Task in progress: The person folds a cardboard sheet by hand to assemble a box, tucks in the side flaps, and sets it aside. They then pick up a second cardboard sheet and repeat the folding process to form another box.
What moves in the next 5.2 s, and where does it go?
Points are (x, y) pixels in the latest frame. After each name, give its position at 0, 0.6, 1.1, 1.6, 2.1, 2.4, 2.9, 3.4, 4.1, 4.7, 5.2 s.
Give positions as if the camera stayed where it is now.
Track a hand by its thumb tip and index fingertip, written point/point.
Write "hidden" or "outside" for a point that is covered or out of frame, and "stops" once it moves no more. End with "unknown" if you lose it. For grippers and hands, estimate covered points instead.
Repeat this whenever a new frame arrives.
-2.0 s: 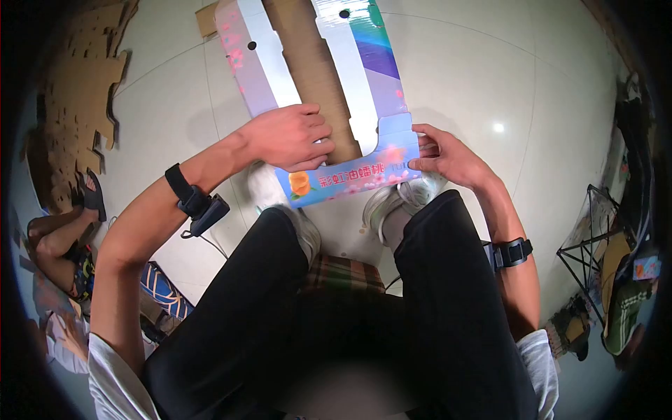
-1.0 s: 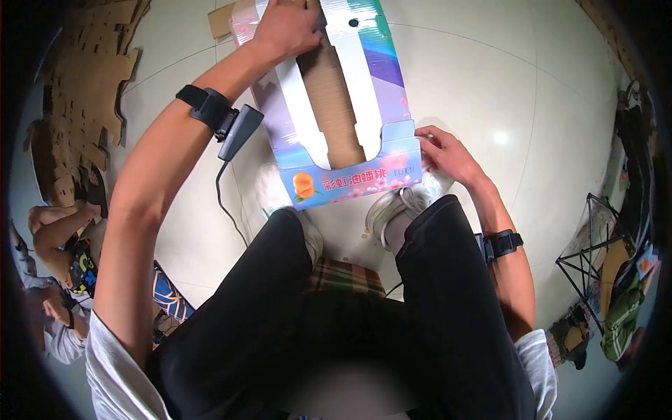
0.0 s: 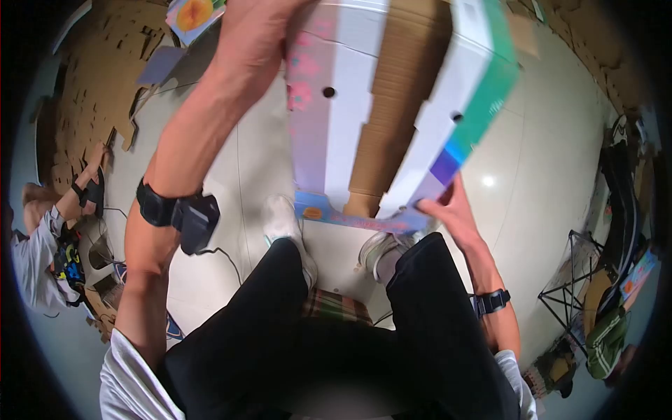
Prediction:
colorful cardboard peach box: (391, 115) (492, 89) (477, 106) (476, 111) (419, 92) (429, 89) (390, 123) (381, 134) (380, 140) stops
left hand: outside (451, 63)/outside (421, 173)/(421, 106) unknown
right hand: (420, 196)/(438, 158) (557, 97)/(572, 68) (540, 140)/(561, 112) (532, 124)/(559, 148) (611, 122)/(609, 111) (553, 52)/(534, 29) (502, 124)/(495, 75) (452, 72)/(456, 67) (455, 104)/(450, 115) (447, 111)/(447, 113) (449, 160)/(457, 162)

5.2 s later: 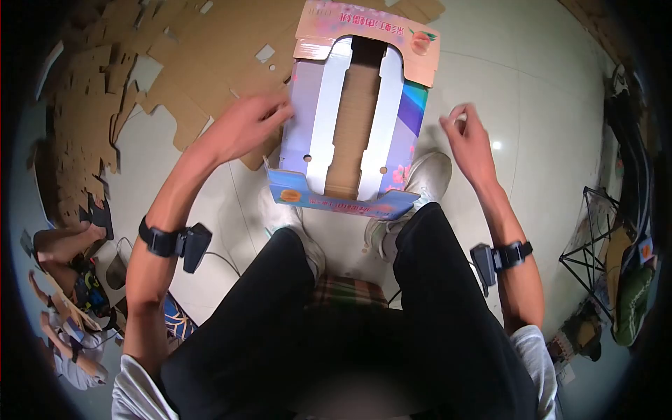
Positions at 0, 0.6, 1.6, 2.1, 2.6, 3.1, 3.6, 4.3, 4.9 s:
left hand: (289, 112)/(286, 117) (287, 161)/(281, 138) (284, 161)/(274, 172) (292, 147)/(287, 124) (332, 165)/(322, 162) (342, 112)/(356, 61) (341, 106)/(351, 59) (343, 101)/(355, 49) (323, 34)/(326, 9)
right hand: (437, 122)/(446, 124) (406, 197)/(402, 190) (404, 192)/(402, 184) (405, 173)/(411, 155) (361, 163)/(362, 153) (390, 125)/(407, 84) (496, 28)/(516, 27) (439, 90)/(443, 51) (438, 89)/(451, 92)

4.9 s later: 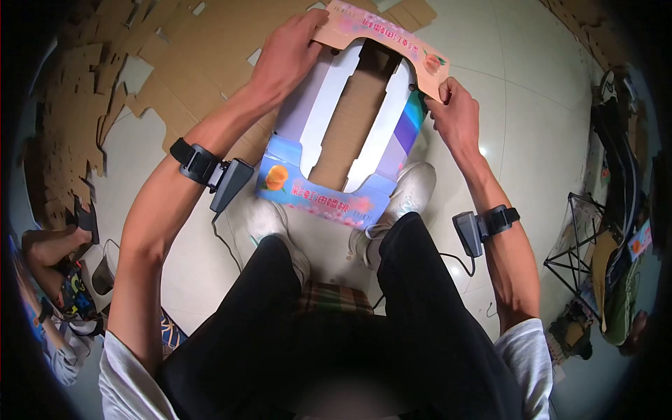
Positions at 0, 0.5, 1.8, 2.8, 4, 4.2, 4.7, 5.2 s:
colorful cardboard peach box: (354, 119) (359, 119) (354, 120) (354, 130) (394, 104) (486, 108) (557, 121) (557, 121)
cardboard peach box sheet, brown inside: (226, 58) (226, 58) (226, 58) (226, 58) (277, 19) (278, 30) (288, 74) (307, 63)
left hand: (319, 42)/(323, 17) (318, 54)/(326, 30) (329, 70)/(328, 35) (334, 109)/(354, 66) (175, 81)/(175, 70) (179, 119)/(183, 102) (266, 125)/(271, 99) (203, 82)/(190, 89)
right hand: (429, 100)/(442, 103) (424, 112)/(435, 108) (417, 121)/(427, 104) (367, 134)/(379, 112) (420, 128)/(428, 115) (516, 127)/(525, 128) (424, 134)/(413, 143) (383, 120)/(379, 122)

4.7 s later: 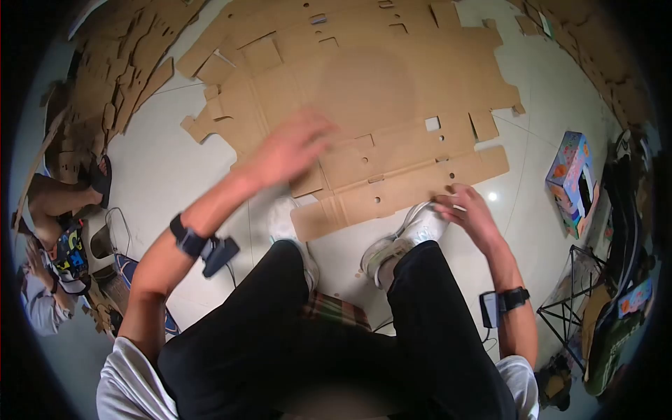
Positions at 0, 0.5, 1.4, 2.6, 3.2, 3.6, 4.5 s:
cardboard peach box sheet, brown inside: (352, 100) (366, 90) (391, 107) (378, 88) (379, 87) (373, 84) (370, 87)
left hand: (327, 149)/(334, 123) (260, 84)/(244, 86) (297, 154)/(296, 146) (331, 157)/(325, 157) (321, 146)/(319, 146) (316, 144)/(315, 144) (313, 150)/(332, 135)
right hand: (462, 183)/(449, 188) (427, 162)/(421, 162) (443, 234)/(440, 223) (477, 225)/(477, 194) (482, 211)/(462, 194) (477, 207)/(462, 180) (460, 162)/(467, 147)

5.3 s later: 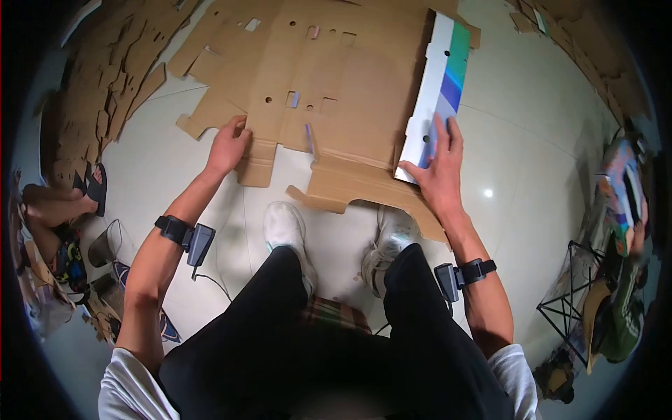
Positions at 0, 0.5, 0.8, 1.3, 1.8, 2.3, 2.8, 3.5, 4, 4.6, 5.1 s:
cardboard peach box sheet, brown inside: (362, 89) (369, 91) (381, 90) (395, 95) stops
left hand: (247, 135)/(243, 115) (275, 126)/(270, 84) (333, 147)/(358, 114) (316, 160)/(349, 154) (338, 153)/(337, 112) (331, 128)/(320, 96) (329, 127)/(327, 107) (332, 124)/(326, 99) (335, 123)/(328, 95) (335, 124)/(328, 94) (342, 103)/(340, 79)
right hand: (405, 163)/(432, 116) (415, 159)/(436, 118) (402, 161)/(436, 121) (410, 162)/(439, 125) (447, 162)/(449, 141) (452, 147)/(445, 139) (436, 138)/(435, 124) (464, 141)/(456, 132) (442, 136)/(454, 125) (436, 133)/(446, 126) (432, 127)/(438, 128)

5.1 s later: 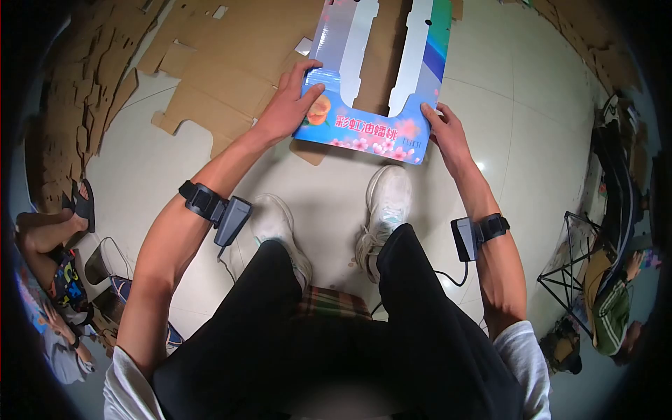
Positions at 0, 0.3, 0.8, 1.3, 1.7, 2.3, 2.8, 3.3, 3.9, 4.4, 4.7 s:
cardboard peach box sheet, brown inside: (378, 68) (381, 69) (468, 122) (471, 139) (466, 134) (461, 125) (414, 102) (439, 92) (417, 105) (454, 83) (423, 108)
flat brown die-cut cardboard sheet: (254, 47) (254, 47) (254, 47) (254, 47) (254, 47) (303, 43) (222, 28) (222, 28) (222, 28) hidden hidden
left hand: (321, 85)/(317, 61) (314, 98)/(314, 66) (313, 134)/(320, 126) (310, 136)/(317, 130) (318, 135)/(321, 132) (361, 49)/(374, 64) outside outside outside outside outside
right hand: (420, 104)/(426, 106) (418, 105)/(425, 102) (505, 168)/(494, 167) (497, 190)/(490, 185) (487, 199)/(493, 182) (480, 227)/(505, 181) (520, 176)/(511, 136) (508, 42)/(537, 1) (522, 72)/(535, 60) (348, 135)/(342, 98) unknown

